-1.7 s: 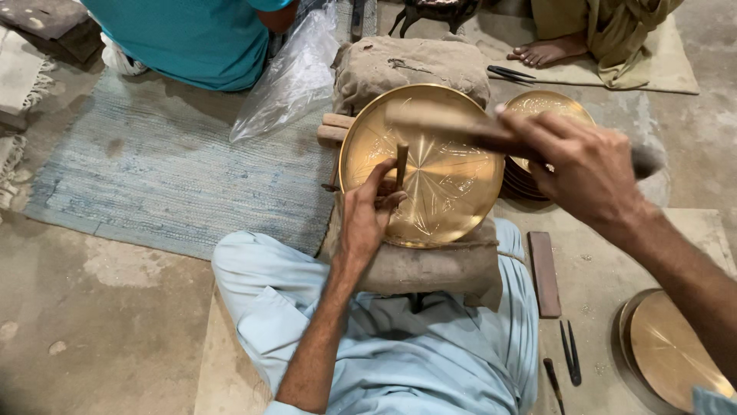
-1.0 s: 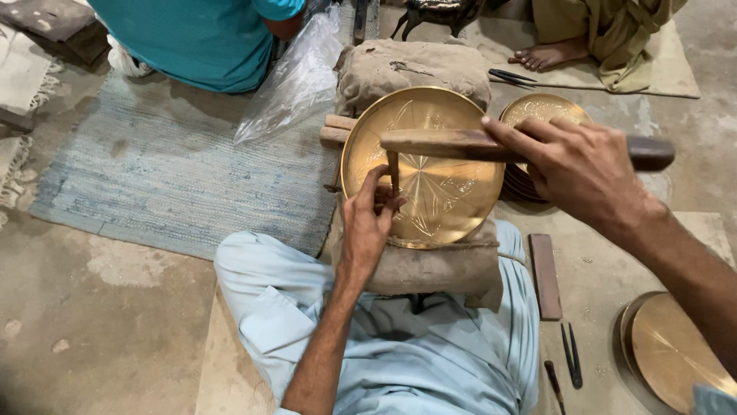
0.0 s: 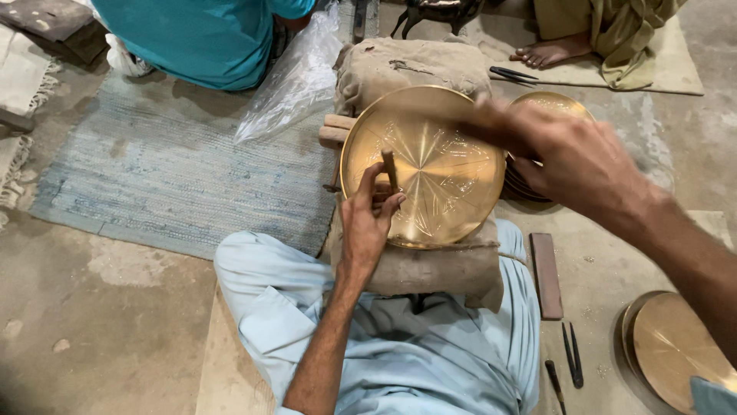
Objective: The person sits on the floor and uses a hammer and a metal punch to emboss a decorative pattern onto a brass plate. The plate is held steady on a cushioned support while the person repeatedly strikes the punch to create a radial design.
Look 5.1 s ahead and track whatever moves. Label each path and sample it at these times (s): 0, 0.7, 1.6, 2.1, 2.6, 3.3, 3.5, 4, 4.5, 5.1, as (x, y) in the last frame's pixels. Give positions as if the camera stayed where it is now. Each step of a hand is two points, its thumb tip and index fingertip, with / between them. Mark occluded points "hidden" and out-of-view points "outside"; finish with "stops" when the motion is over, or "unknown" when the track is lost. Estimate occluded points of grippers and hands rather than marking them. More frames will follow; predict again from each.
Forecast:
wooden striking stick: (512, 130) (509, 134) (526, 133) (531, 140) (529, 143) (494, 115) (501, 123) (525, 144) (540, 164) (523, 138)
metal punch: (391, 174) (414, 180) (388, 179) (399, 176) (394, 181) (391, 181) (395, 179) (410, 179) (399, 180) (390, 181)
left hand: (402, 195)/(385, 165) (408, 202)/(410, 166) (402, 198)/(382, 169) (400, 200)/(393, 165) (403, 201)/(388, 172) (401, 199)/(383, 167) (404, 199)/(386, 165) (407, 203)/(405, 167) (402, 198)/(393, 165) (404, 200)/(386, 172)
right hand: (518, 156)/(500, 122) (539, 173)/(528, 123) (516, 134)/(473, 108) (530, 144)/(489, 115) (528, 151)/(483, 119) (517, 150)/(494, 92) (515, 146)/(490, 92) (538, 163)/(511, 120) (547, 181)/(509, 142) (520, 141)/(473, 111)

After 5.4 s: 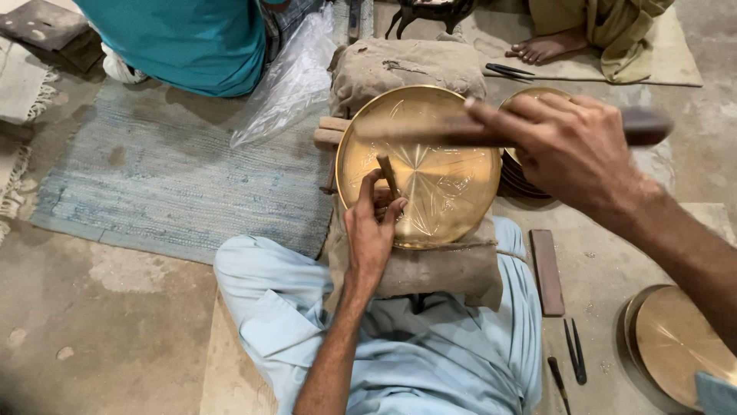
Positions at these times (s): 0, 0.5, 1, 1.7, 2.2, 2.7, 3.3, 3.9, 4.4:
wooden striking stick: (515, 129) (526, 135) (526, 139) (531, 139) (547, 173) (521, 182) (531, 100) (544, 228) (576, 226)
metal punch: (390, 180) (398, 180) (390, 183) (392, 183) (413, 176) (383, 168) (444, 177) (469, 190) (471, 199)
left hand: (402, 199)/(385, 172) (402, 201)/(389, 168) (405, 201)/(383, 173) (405, 201)/(386, 173) (416, 203)/(410, 167) (392, 190)/(375, 146) (433, 200)/(445, 166) (445, 210)/(473, 181) (447, 211)/(481, 187)
right hand: (512, 129)/(476, 103) (523, 135)/(477, 110) (522, 143)/(476, 118) (517, 140)/(474, 116) (556, 185)/(522, 147) (499, 209)/(512, 178) (506, 144)/(525, 117) (522, 272)/(531, 262) (547, 258)/(580, 222)

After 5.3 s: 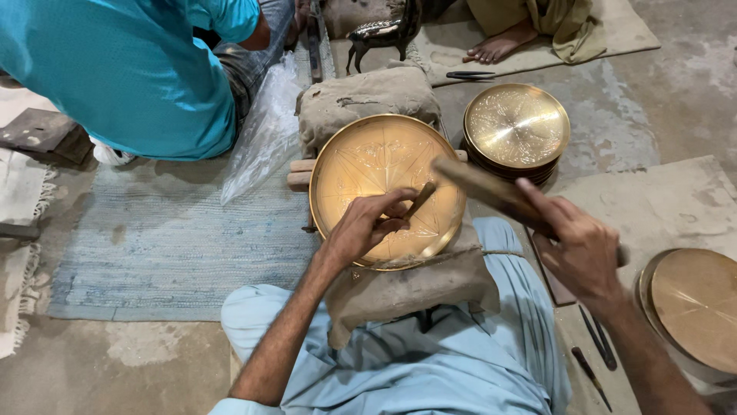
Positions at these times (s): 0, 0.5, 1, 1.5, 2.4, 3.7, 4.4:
wooden striking stick: (527, 210) (524, 221) (528, 182) (537, 178) (522, 233) (535, 225) (529, 203)
metal punch: (419, 202) (407, 198) (405, 195) (420, 199) (427, 217) (407, 198) (417, 202)
left hand: (407, 226)/(415, 193) (401, 219)/(409, 185) (403, 220)/(403, 187) (407, 225)/(419, 190) (413, 232)/(432, 203) (402, 222)/(403, 189) (407, 226)/(416, 190)
right hand: (530, 230)/(524, 181) (530, 244)/(519, 193) (524, 209)/(518, 157) (526, 222)/(526, 168) (528, 247)/(532, 207) (540, 244)/(532, 195) (535, 221)/(521, 176)

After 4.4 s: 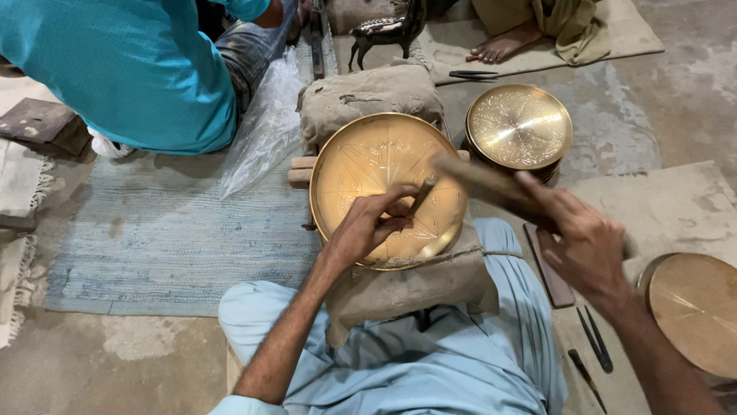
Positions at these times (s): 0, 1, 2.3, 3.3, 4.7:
wooden striking stick: (532, 203) (533, 234) (537, 226) (534, 237) (449, 379)
metal punch: (419, 199) (432, 210) (431, 209) (323, 213) (307, 251)
left hand: (408, 223)/(419, 188) (413, 229)/(434, 198) (413, 231)/(431, 196) (341, 233)/(313, 206) (333, 250)/(321, 247)
right hand: (537, 222)/(525, 175) (533, 251)/(534, 210) (536, 247)/(546, 205) (498, 291)/(506, 283) (418, 257)/(417, 214)

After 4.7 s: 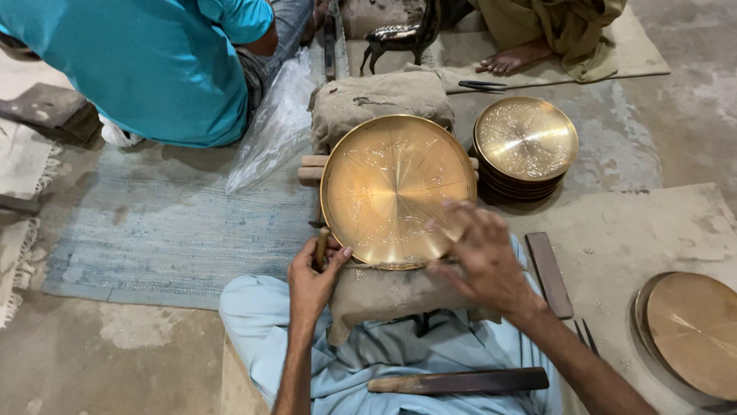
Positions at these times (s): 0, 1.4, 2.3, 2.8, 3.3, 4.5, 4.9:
wooden striking stick: (458, 382) (461, 360) (456, 166) (425, 136) (424, 140) (450, 154) (444, 140)
metal punch: (321, 249) (360, 218) (359, 221) (359, 219) (359, 222) (364, 225) (367, 225)
left hand: (347, 250)/(335, 246) (376, 232)/(338, 205) (375, 232)/(352, 212) (379, 234)/(352, 211) (379, 236)/(353, 212) (385, 235)/(359, 217) (387, 237)/(363, 218)
right hand: (432, 261)/(434, 220) (473, 374)/(467, 355) (472, 195)/(438, 150) (455, 151)/(413, 128) (447, 147)/(403, 128) (455, 154)/(410, 140) (450, 152)/(409, 131)

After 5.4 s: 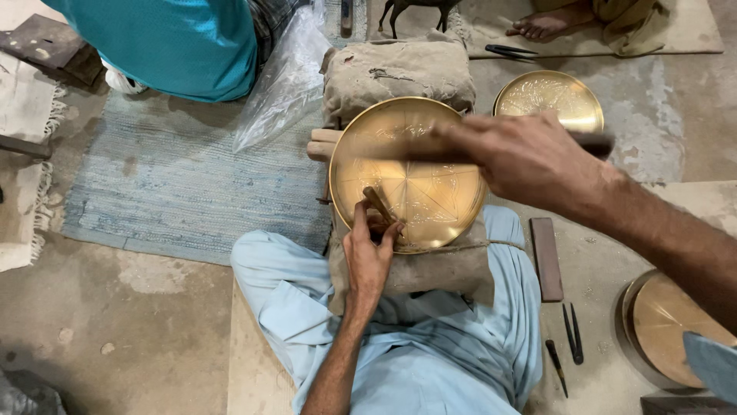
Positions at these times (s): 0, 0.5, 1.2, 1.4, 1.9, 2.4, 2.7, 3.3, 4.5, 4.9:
wooden striking stick: (478, 145) (442, 141) (484, 147) (491, 149) (512, 144) (526, 190) (544, 209) (532, 207) (550, 188) (559, 205)
metal punch: (381, 209) (383, 210) (387, 211) (388, 208) (391, 209) (436, 192) (455, 197) stops
left hand: (399, 223)/(377, 203) (402, 223)/(379, 209) (408, 223)/(382, 209) (408, 224)/(381, 202) (409, 226)/(386, 202) (438, 214)/(437, 172) (441, 218)/(456, 181) stops
right hand: (486, 150)/(443, 123) (471, 151)/(433, 129) (488, 143)/(440, 130) (493, 143)/(443, 136) (501, 157)/(457, 126) (543, 226)/(550, 189) (544, 247)/(562, 210) (551, 240)/(558, 196) (568, 218)/(571, 172) (567, 226)/(568, 173)

